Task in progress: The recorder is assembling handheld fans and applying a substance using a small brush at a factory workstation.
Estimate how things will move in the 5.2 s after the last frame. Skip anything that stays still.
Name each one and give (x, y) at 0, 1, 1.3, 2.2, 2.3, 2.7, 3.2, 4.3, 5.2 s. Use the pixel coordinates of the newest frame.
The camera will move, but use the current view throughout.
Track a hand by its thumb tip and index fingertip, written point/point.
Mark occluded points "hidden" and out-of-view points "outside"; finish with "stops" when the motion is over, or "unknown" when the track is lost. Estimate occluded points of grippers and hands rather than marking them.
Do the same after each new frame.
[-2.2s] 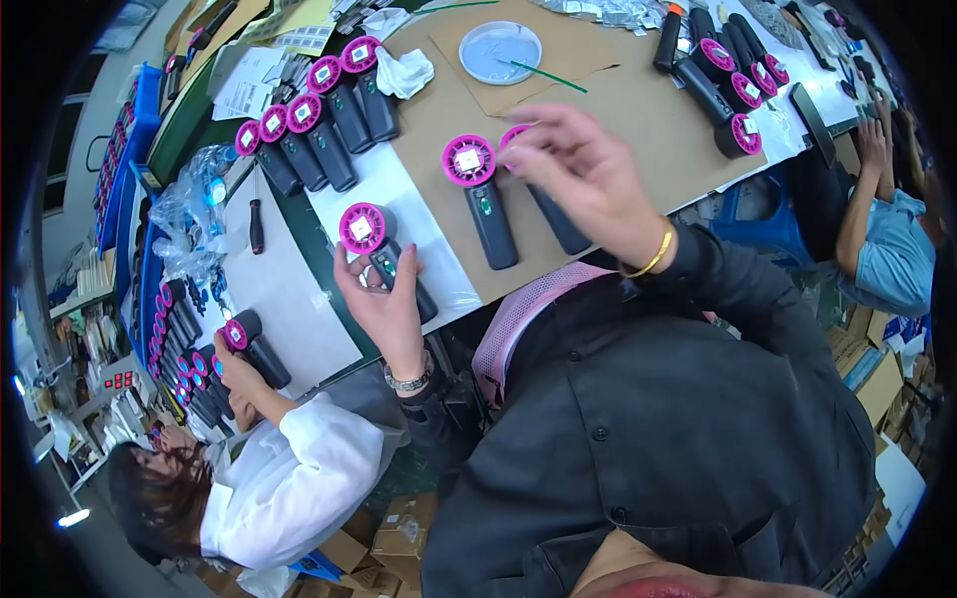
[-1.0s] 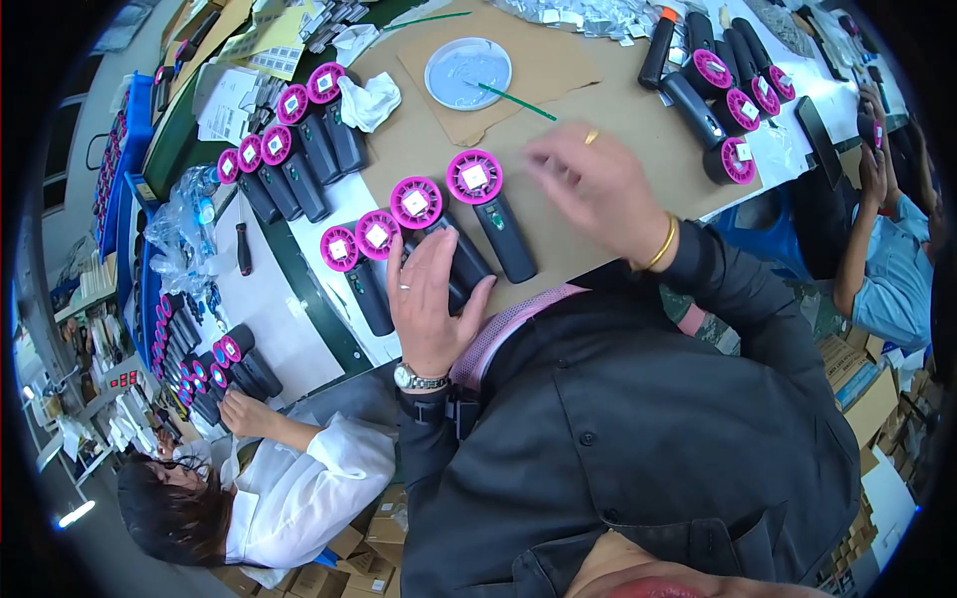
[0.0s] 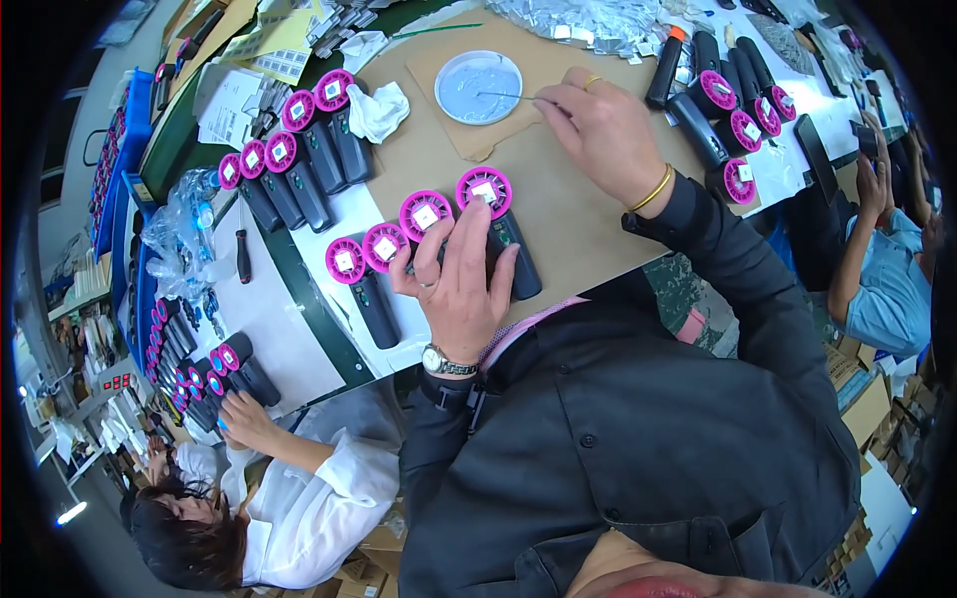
thin green brush: (519, 97) (514, 89) (535, 82) (528, 204) (527, 202) (527, 208) (532, 150) (505, 91) (524, 43)
left hand: (508, 247)/(484, 206) (505, 264)/(494, 237) (505, 260)/(494, 234) stops
right hand: (541, 106)/(545, 97) (536, 87)/(534, 92) (555, 79)/(551, 82) (587, 215)/(568, 210) (586, 215)/(565, 210) (583, 220)/(571, 218) (583, 151)/(570, 153) (530, 85)/(530, 93) (574, 46)/(568, 55)

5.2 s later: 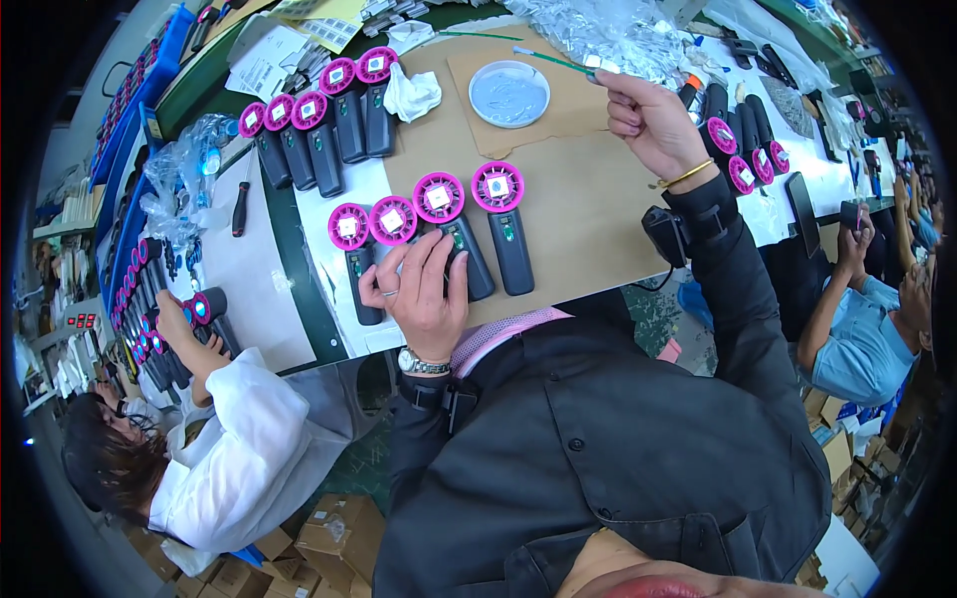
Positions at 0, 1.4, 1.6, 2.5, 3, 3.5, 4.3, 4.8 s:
thin green brush: (561, 63) (481, 202) (486, 177) (537, 96) (529, 103) (540, 65) (561, 75) (562, 75)
left hand: (460, 256)/(448, 239) (468, 262)/(457, 249) (468, 262)/(458, 248) (447, 267)/(433, 255) (439, 268)/(418, 259) (444, 267)/(418, 257) (451, 267)/(424, 255) (453, 269)/(426, 256)
right hand: (604, 74)/(597, 82) (527, 220)/(514, 200) (529, 181)/(519, 170) (566, 100)/(566, 100) (554, 100)/(551, 104) (580, 80)/(567, 87) (595, 83)/(599, 95) (597, 82)/(596, 91)

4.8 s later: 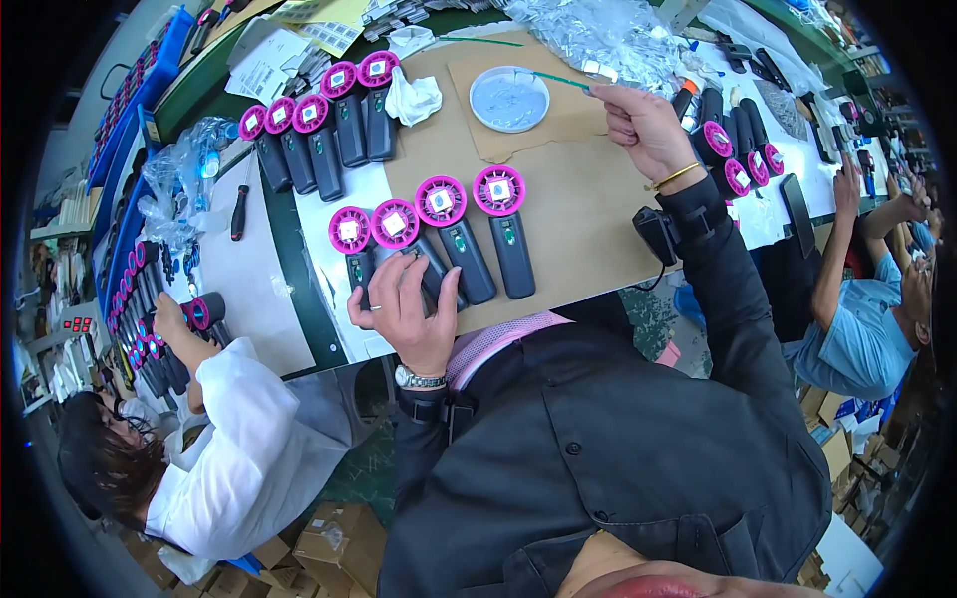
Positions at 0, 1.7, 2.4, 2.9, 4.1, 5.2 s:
thin green brush: (561, 81) (430, 227) (438, 222) (443, 208) (534, 93) (559, 79)
left hand: (453, 273)/(426, 260) (460, 273)/(431, 260) (460, 274)/(432, 262) (459, 274)/(433, 263) (390, 278)/(366, 269) (386, 276)/(361, 268)
right hand: (596, 87)/(594, 96) (483, 236)/(456, 220) (488, 231)/(472, 214) (477, 204)/(471, 198) (556, 96)/(560, 94) (595, 87)/(587, 93)

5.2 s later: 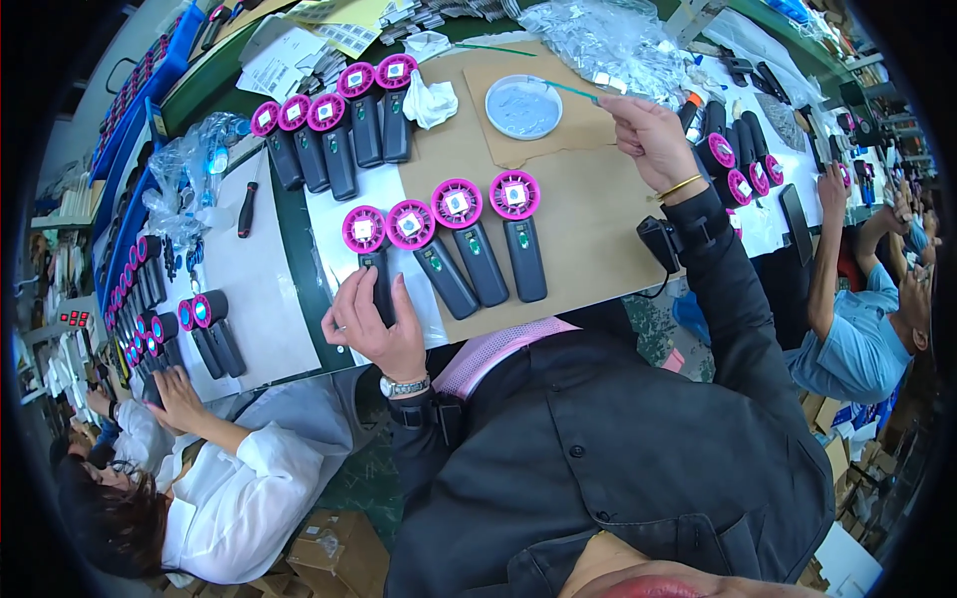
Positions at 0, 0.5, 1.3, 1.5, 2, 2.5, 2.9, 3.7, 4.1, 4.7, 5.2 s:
thin green brush: (571, 90) (534, 86) (390, 240) (392, 237) (394, 240) (400, 204) (421, 178) hidden hidden hidden (555, 132)
crumpled white cloth: (429, 100) (429, 100) (429, 100) (429, 100) (429, 100) (429, 100) (429, 100) (426, 103) (416, 102) (492, 141) (533, 242)
left hand: (396, 278)/(372, 269) (398, 277)/(374, 269) (398, 279)/(380, 271) (398, 280)/(382, 271) (398, 280)/(383, 272) (395, 280)/(381, 272) (394, 279)/(382, 272) (371, 284)/(359, 275) (377, 255)/(358, 231) (451, 150)/(433, 131) (530, 247)/(514, 220)
right hand: (606, 98)/(598, 104) (590, 100)/(575, 102) (454, 258)/(415, 245) (461, 263)/(419, 248) (455, 259)/(425, 246) (445, 204)/(437, 199) (467, 183)/(458, 175) (439, 128)/(452, 103) (405, 108)/(419, 95) (515, 116)/(480, 141) (769, 134)/(757, 169)

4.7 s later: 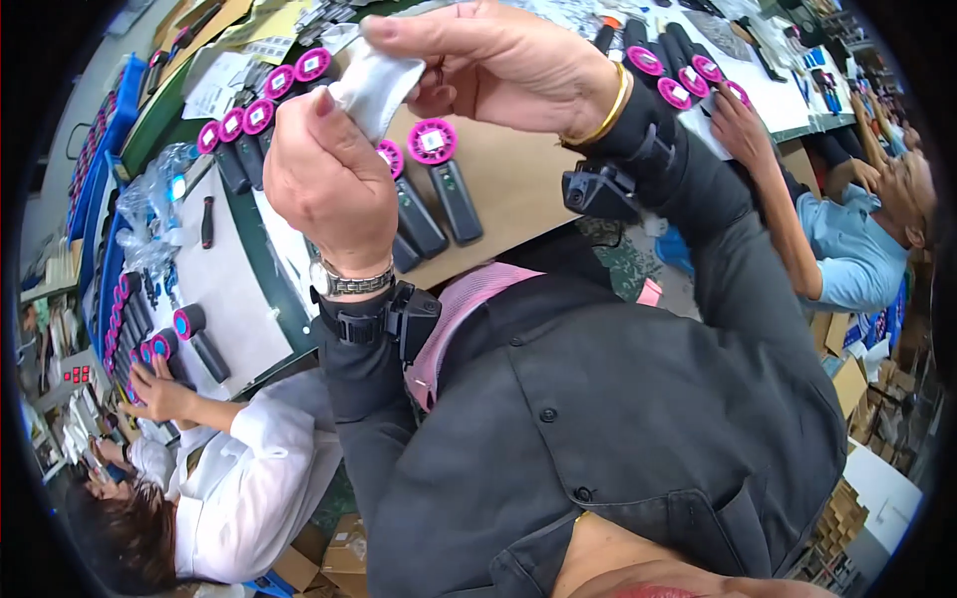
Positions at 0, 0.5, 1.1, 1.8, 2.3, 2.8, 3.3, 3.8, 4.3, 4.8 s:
black handheld fan with pink head: (316, 232) (316, 232) (316, 232) (316, 232) (293, 253) (249, 280) (209, 290) stops
black handheld fan with pink head: (401, 248) (401, 248) (401, 248) (401, 248) (320, 241) (265, 267) (226, 276) stops
black handheld fan with pink head: (407, 196) (407, 196) (407, 196) (407, 196) (363, 208) (284, 228) (235, 242) (224, 247) stops
black handheld fan with pink head: (444, 176) (444, 176) (444, 176) (447, 175) (402, 194) (319, 222) (262, 237) stops
crumpled white cloth: (374, 87) (441, 169) (488, 163) (550, 138) (550, 138) (550, 138) (550, 138) (538, 135) (456, 207) (446, 233)
left hand: (327, 99)/(317, 91) (423, 167)/(408, 148) (482, 165)/(471, 140) (421, 252)/(354, 212) (393, 260)/(349, 224) (322, 275)/(284, 246) (265, 281)/(233, 256) (319, 242)/(296, 217) (463, 212)/(442, 179) (423, 207)/(416, 219)
right hand: (376, 56)/(357, 88) outside/(614, 18) (497, 162)/(466, 132) (463, 225)/(449, 179) (418, 251)/(394, 206) (337, 269)/(316, 227) (291, 270)/(271, 234) (540, 155)/(539, 125) (462, 206)/(454, 208) (444, 217)/(445, 225)

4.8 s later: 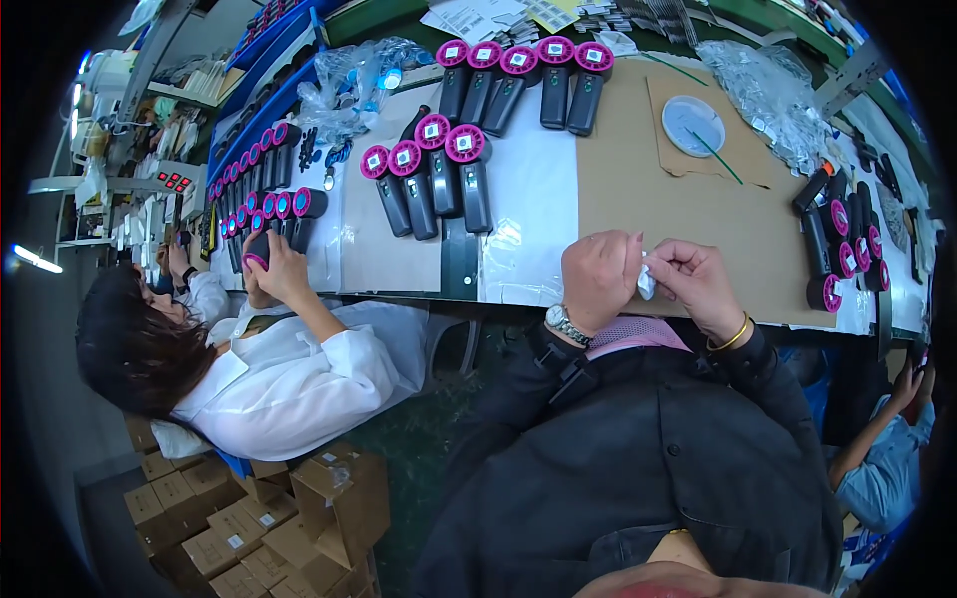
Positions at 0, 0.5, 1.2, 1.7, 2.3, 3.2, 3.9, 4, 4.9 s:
black handheld fan with pink head: (440, 161) (440, 161) (438, 160) (508, 193) (599, 234) (601, 236) (452, 200) stops
crumpled white cloth: (646, 275) (621, 253) (656, 251) (642, 252) (644, 242) (644, 245) (650, 245) (652, 234) (653, 74)
left hand: (637, 242)/(625, 248) (536, 200)/(530, 183) (447, 177)/(429, 178) (528, 214)/(484, 197) (607, 260)/(571, 225) (610, 263)/(575, 235) (459, 213)/(434, 212) (462, 214)/(437, 210) (645, 83)/(629, 90)
right hand: (648, 260)/(643, 266) (637, 250)/(638, 244) (664, 230)/(663, 227) (632, 230)/(629, 219) (622, 233)/(629, 220) (635, 226)/(644, 214) (667, 249)/(679, 202) (671, 238)/(685, 194) (718, 223)/(707, 226)

